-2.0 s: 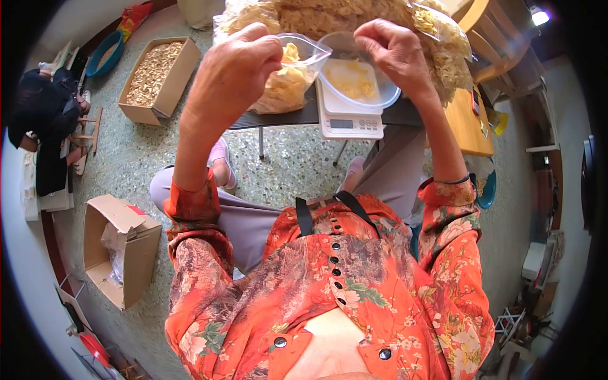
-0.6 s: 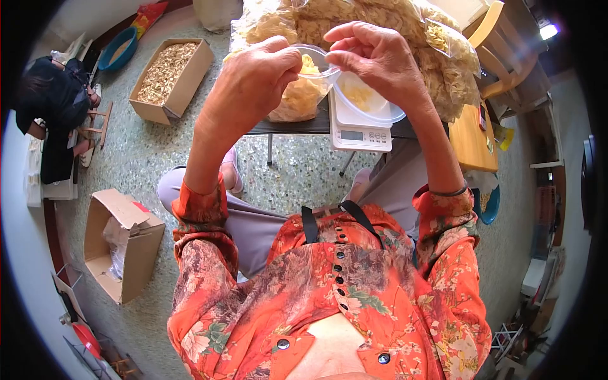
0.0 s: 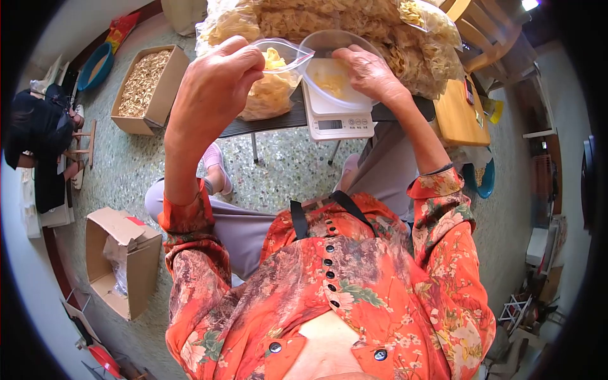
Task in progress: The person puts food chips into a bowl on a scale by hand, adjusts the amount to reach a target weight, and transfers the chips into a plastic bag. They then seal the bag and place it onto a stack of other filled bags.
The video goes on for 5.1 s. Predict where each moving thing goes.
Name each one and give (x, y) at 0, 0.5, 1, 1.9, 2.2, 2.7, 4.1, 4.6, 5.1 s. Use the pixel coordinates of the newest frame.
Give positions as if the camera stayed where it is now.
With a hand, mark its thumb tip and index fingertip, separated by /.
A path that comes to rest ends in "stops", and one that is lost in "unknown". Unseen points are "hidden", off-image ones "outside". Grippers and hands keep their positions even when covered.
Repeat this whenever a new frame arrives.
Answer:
small clear zip bag of chips: (273, 82) (273, 83) (274, 87) (273, 84) (273, 84) (268, 83) (258, 90) (263, 85) (267, 86)
small pinch of yellow chips: hidden hidden (326, 80) (332, 80) (350, 73) (291, 39) hidden hidden hidden
left hand: (260, 71)/(256, 67) (258, 70)/(257, 65) (262, 73)/(259, 66) (257, 71)/(256, 66) (258, 72)/(257, 68) (261, 75)/(260, 70) (250, 72)/(249, 61) (244, 76)/(240, 71) (248, 77)/(248, 68)
right hand: (348, 66)/(338, 56) (343, 86)/(332, 62) (329, 88)/(327, 76) (338, 76)/(335, 71) (351, 65)/(348, 63) (297, 28)/(295, 24) (286, 78)/(293, 67) (336, 44)/(332, 38) (327, 89)/(323, 69)

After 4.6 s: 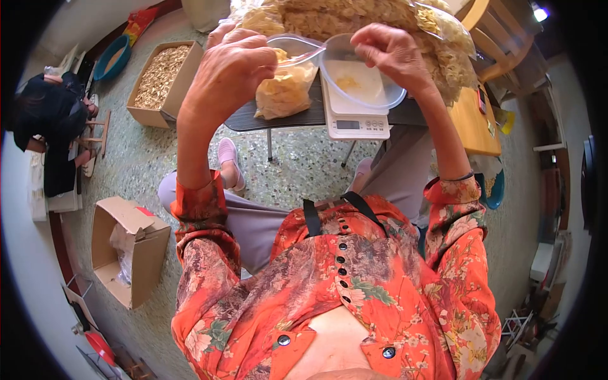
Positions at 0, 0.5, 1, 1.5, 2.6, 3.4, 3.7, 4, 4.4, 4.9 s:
clear plastic bowl: (362, 73) (362, 73) (362, 73) (362, 73) (362, 73) (363, 70) (362, 71) (376, 67) (355, 5) outside
left hand: (270, 70)/(266, 65) (274, 71)/(274, 62) (278, 71)/(281, 61) (284, 66)/(284, 58) (282, 63)/(284, 60) (284, 69)/(288, 63) (284, 68)/(289, 63) (283, 66)/(288, 64) (287, 60)/(290, 58) (285, 57)/(286, 56)
right hand: (358, 46)/(354, 40) (346, 90)/(344, 70) (343, 84)/(344, 74) (345, 83)/(345, 77) (309, 43)/(307, 36) (399, 89)/(393, 104) (388, 91)/(384, 104) (403, 92)/(397, 95) (396, 28)/(394, 22) (366, 29)/outside

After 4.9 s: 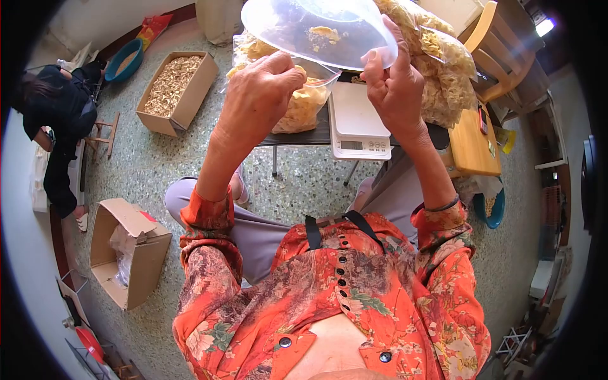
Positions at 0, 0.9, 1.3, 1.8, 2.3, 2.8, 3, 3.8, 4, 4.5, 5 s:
clear plastic bowl: (320, 27) (391, 77) (373, 100) stops
left hand: (297, 81)/(298, 80) (290, 86)/(292, 80) (287, 87)/(286, 79) (285, 86)/(286, 78) (287, 86)/(286, 79) (287, 85)/(285, 79) (285, 83)/(283, 78) (289, 81)/(286, 79) (286, 83)/(284, 79) (288, 84)/(284, 80) (292, 86)/(290, 79)
right hand: (371, 57)/(385, 23) (423, 94)/(418, 89) (403, 115)/(397, 119) (400, 115)/(393, 120) (397, 119)/(389, 123) (396, 123)/(390, 125) (395, 123)/(389, 124) (396, 117)/(391, 118) (397, 116)/(391, 117) (397, 115)/(391, 116) (408, 113)/(401, 117)

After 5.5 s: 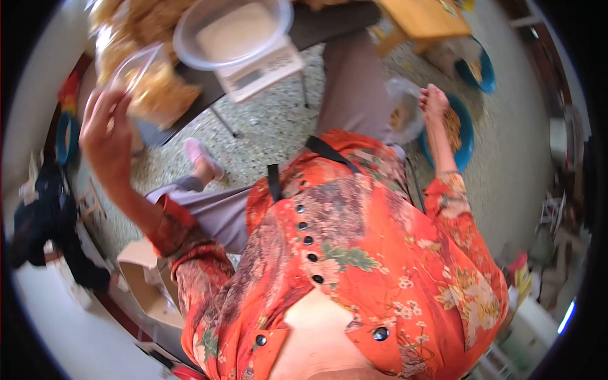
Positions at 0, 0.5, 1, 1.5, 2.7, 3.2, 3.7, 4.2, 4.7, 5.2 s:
small clear zip bag of chips: (156, 87) (149, 105) (133, 119) (130, 123) (128, 119) (131, 116) (140, 105) (146, 95) (148, 110) (148, 115)
handful of yellow chip strips: hidden hidden hidden hidden hidden hidden (416, 138) (441, 141) (451, 112) (459, 84)
left hand: (126, 97)/(123, 94) (125, 117)/(123, 113) (118, 128)/(113, 125) (114, 133)/(110, 131) (114, 131)/(112, 128) (114, 127)/(110, 124) (116, 114)/(112, 110) (123, 96)/(120, 91) (133, 82)/(130, 78) (134, 87)/(132, 81)
right hand: (430, 83)/(427, 86) (404, 122)/(405, 119) (406, 122)/(413, 106) (403, 123)/(410, 110) (401, 114)/(407, 107) (404, 116)/(407, 113) (417, 130)/(416, 127) (440, 131)/(435, 126) (456, 110)/(454, 102) (465, 85)/(463, 73)

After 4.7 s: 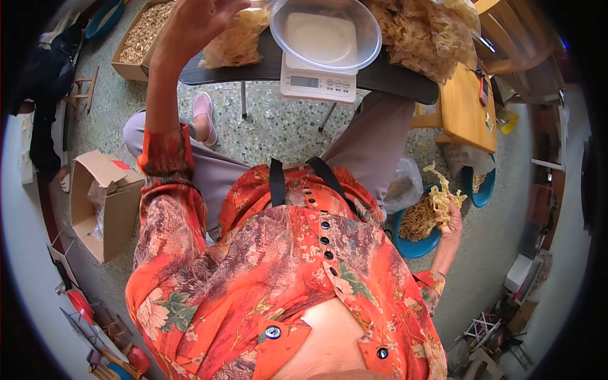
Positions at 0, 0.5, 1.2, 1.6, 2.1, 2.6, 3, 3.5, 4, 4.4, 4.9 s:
small clear zip bag of chips: (235, 40) (229, 44) (231, 41) (232, 30) (231, 31) (234, 22) (231, 20) (228, 33) (229, 33) (235, 27) (227, 55)
handful of yellow chip strips: (442, 201) (464, 183) (471, 151) (466, 114) (433, 41) (382, 14) (362, 13) (332, 22) (395, 26) stops
left hand: (245, 5)/outside (241, 9)/(242, 3) (243, 5)/(244, 0) outside outside outside outside (233, 1)/outside (235, 2)/outside outside outside
right hand: (447, 202)/(448, 195) (470, 187)/(473, 177) (482, 159)/(484, 146) (482, 123)/(478, 107) (460, 44)/(448, 27) (384, 9)/outside (346, 12)/(345, 3) (330, 20)/(325, 4) (351, 17)/outside (366, 5)/(362, 2) (339, 157)/(334, 153)

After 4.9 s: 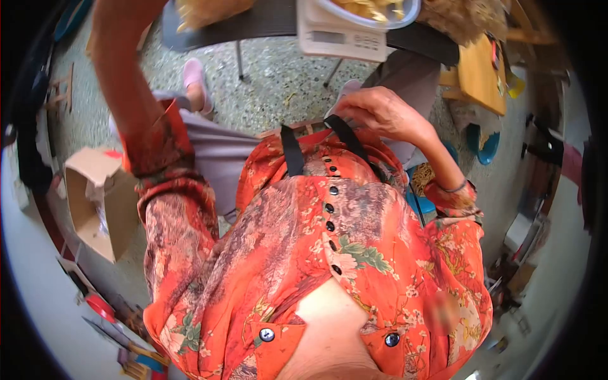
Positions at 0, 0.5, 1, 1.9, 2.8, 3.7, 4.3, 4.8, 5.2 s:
small clear zip bag of chips: (213, 9) outside outside outside outside outside outside outside outside
right hand: (354, 118)/(348, 113) (423, 155)/(421, 153) (412, 129)/(421, 131) (393, 163)/(412, 148) (394, 161)/(413, 151) (398, 160)/(408, 152) (422, 150)/(424, 154) stops

